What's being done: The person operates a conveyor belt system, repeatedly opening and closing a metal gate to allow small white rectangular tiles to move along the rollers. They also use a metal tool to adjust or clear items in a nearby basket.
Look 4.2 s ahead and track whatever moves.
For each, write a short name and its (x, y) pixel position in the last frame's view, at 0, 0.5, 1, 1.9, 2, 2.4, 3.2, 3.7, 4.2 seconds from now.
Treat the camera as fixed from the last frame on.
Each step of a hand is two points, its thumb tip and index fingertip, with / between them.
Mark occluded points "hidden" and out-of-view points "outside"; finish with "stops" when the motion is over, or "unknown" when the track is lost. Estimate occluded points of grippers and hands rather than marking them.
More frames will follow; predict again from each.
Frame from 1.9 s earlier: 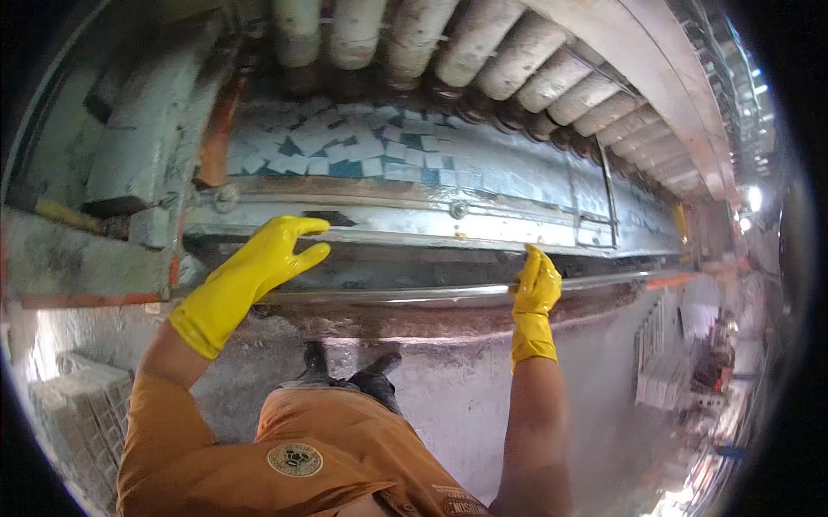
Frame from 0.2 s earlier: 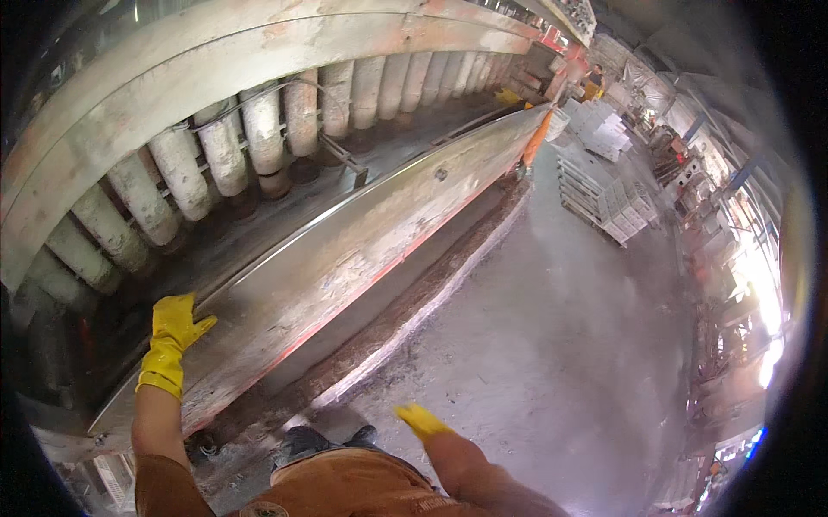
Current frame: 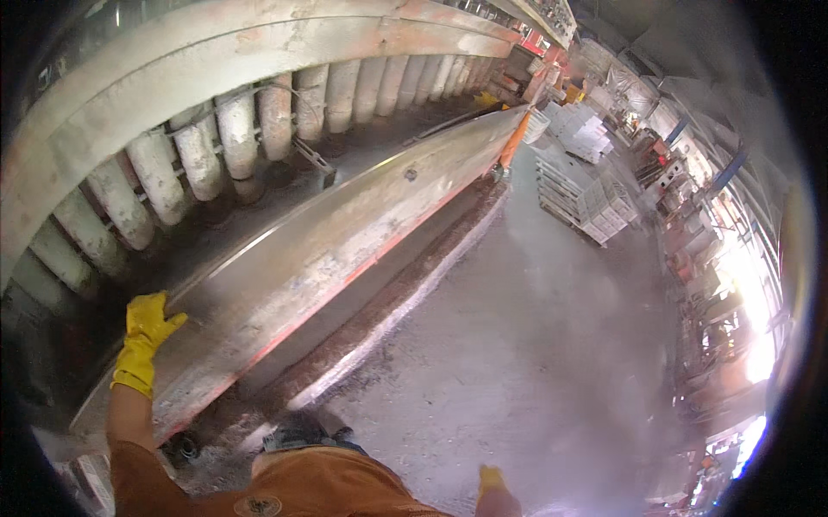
left hand: (181, 319)/(163, 295) (232, 268)/(214, 240) (324, 207)/(315, 182) (360, 200)/(348, 173) (369, 194)/(360, 165) (418, 164)/(412, 140) (495, 132)/(493, 117) (494, 127)/(493, 113) (490, 122)/(487, 111)
right hand: (472, 472)/(475, 469) (450, 454)/(447, 453) (513, 370)/(509, 365) (525, 341)/(526, 342) (534, 329)/(536, 330) (533, 322)/(532, 320) (561, 243)/(557, 247) (567, 246)/(565, 249) (568, 213)/(566, 215)

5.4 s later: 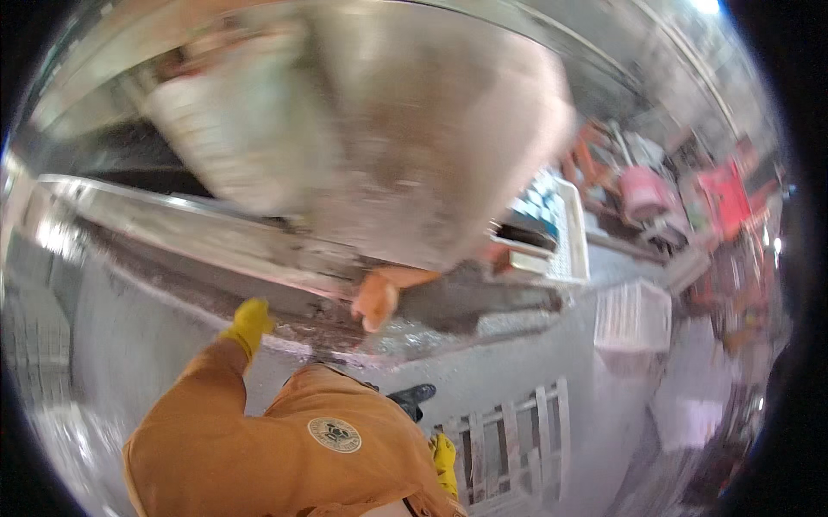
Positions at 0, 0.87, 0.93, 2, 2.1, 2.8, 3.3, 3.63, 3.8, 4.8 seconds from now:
dark handheld electric blower: hidden hidden hidden (488, 19) (488, 19) (526, 89) (596, 227) (604, 243) (604, 248) (596, 255)
left hand: (276, 315)/(266, 296) (476, 147)/(457, 128) (466, 150)/(446, 134) (468, 161)/(443, 144) (470, 159)/(445, 144) (464, 155)/(444, 144) (461, 157)/(441, 144) (457, 153)/(440, 145) (460, 149)/(443, 143) (469, 151)/(445, 159)
right hand: (442, 434)/(440, 434) (522, 409)/(518, 410) (526, 417)/(521, 419) (538, 82)/(528, 85) (531, 48)/(519, 50) (542, 73)/(524, 91) (612, 227)/(610, 237) (613, 245)/(614, 255) (610, 248)/(613, 260) (602, 246)/(605, 264)

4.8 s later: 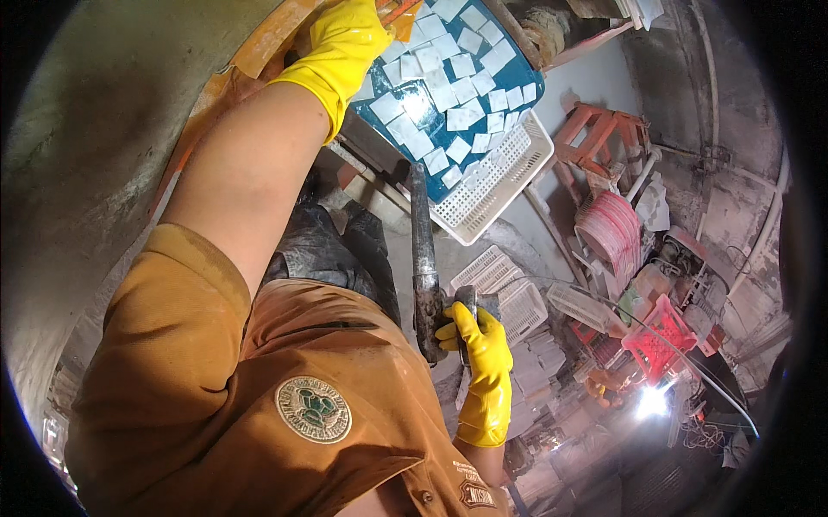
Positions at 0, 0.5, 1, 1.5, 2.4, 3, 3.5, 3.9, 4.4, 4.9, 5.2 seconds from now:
dark handheld electric blower: (440, 308) (436, 305) (432, 308) (426, 305) (416, 298) (413, 295) (407, 300) (451, 290) (432, 272) (428, 304) (451, 343)
left hand: (407, 18)/(364, 9) (392, 24)/(364, 6) (386, 21)/(359, 0) (385, 17)/(361, 1) (374, 6)/(366, 3) (374, 5)/outside (379, 12)/outside (379, 8)/outside (382, 6)/outside (385, 5)/outside (362, 8)/outside
right hand: (457, 308)/(450, 317) (453, 308)/(446, 317) (450, 309)/(444, 316) (448, 305)/(440, 312) (440, 299)/(435, 307) (436, 298)/(432, 306) (424, 330)/(426, 319) (447, 349)/(476, 320) (426, 339)/(455, 307) (400, 349)/(424, 327) (423, 375)/(441, 357)

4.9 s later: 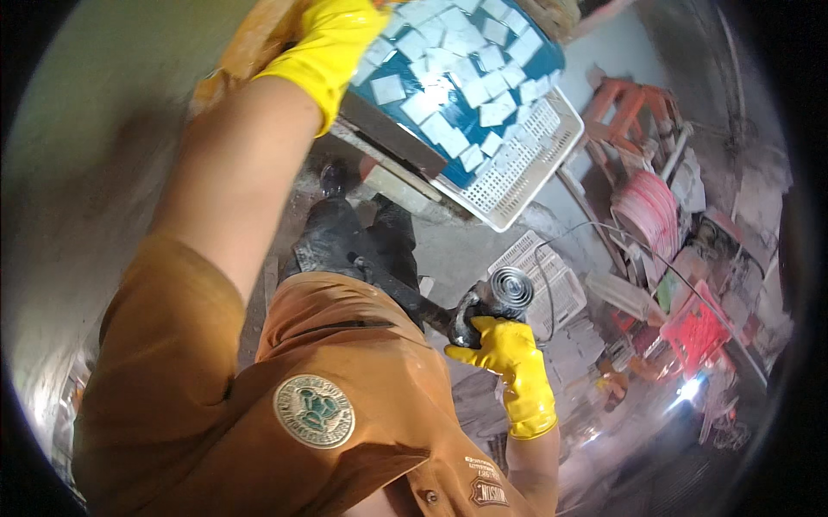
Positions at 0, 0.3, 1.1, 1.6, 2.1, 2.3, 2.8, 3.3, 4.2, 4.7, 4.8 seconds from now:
dark handheld electric blower: (476, 310) (501, 344) (470, 283) (495, 232) (539, 184) (595, 155) hidden hidden hidden hidden hidden
left hand: (391, 3)/outside (368, 9)/outside outside outside (351, 3)/outside (356, 3)/outside (357, 8)/outside (359, 1)/outside outside outside outside
right hand: (450, 355)/(473, 330) (473, 377)/(491, 356) (473, 290)/(463, 296) (500, 224)/(487, 240) (547, 189)/(535, 198) (593, 177)/(590, 181) unknown

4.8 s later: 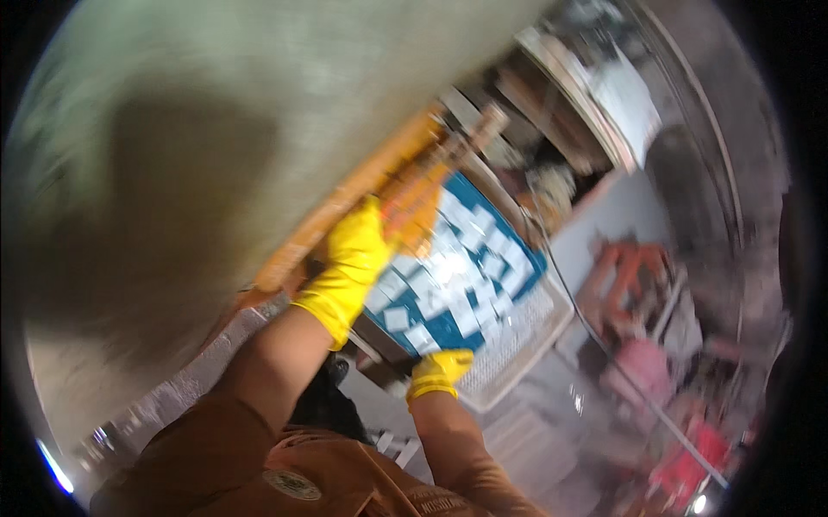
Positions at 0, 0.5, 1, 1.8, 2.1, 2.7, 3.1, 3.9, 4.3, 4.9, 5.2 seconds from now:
left hand: (396, 230)/(379, 207) (305, 374)/(292, 353) (280, 472)/(277, 478) (187, 403)/(179, 403) (162, 377)/(157, 378) (117, 332)/(117, 334) (97, 296)/(100, 298) (70, 216)/(73, 219) (68, 194)/(72, 202) (63, 141)/(64, 143) (68, 120)/(71, 121)
right hand: (437, 356)/(453, 352) (444, 340)/(456, 326) (398, 369)/(402, 352) (107, 275)/(96, 252) (121, 195)/(114, 162) (97, 122)/(101, 94) (91, 102)/(102, 95) (83, 72)/(82, 63) (87, 50)/(90, 37) (92, 44)/(99, 37) (90, 47)/(95, 42)

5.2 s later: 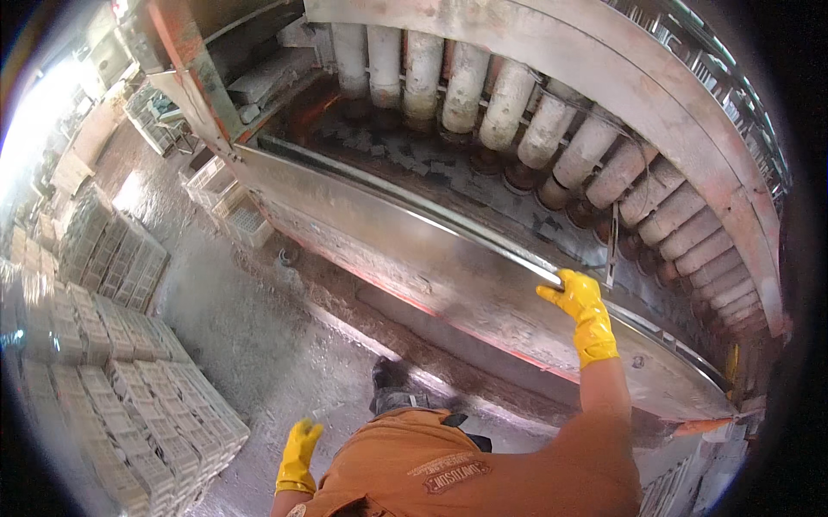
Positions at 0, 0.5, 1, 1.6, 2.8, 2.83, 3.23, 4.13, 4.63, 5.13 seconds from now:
left hand: (316, 426)/(307, 420) (259, 333)/(253, 328) (295, 156)/(294, 137) (308, 157)/(306, 149) (309, 144)/(307, 139) (309, 143)/(307, 139) (314, 139)/(312, 135) (332, 125)/(328, 121) (333, 127)/(329, 123) (322, 138)/(318, 133)
right hand: (541, 293)/(560, 284) (503, 254)/(515, 270) (508, 237)/(519, 248) (509, 246)/(519, 258) (513, 230)/(527, 243) (514, 230)/(527, 242) (518, 225)/(530, 236) (534, 207)/(546, 216) (537, 214)/(549, 224) (523, 221)/(535, 232)

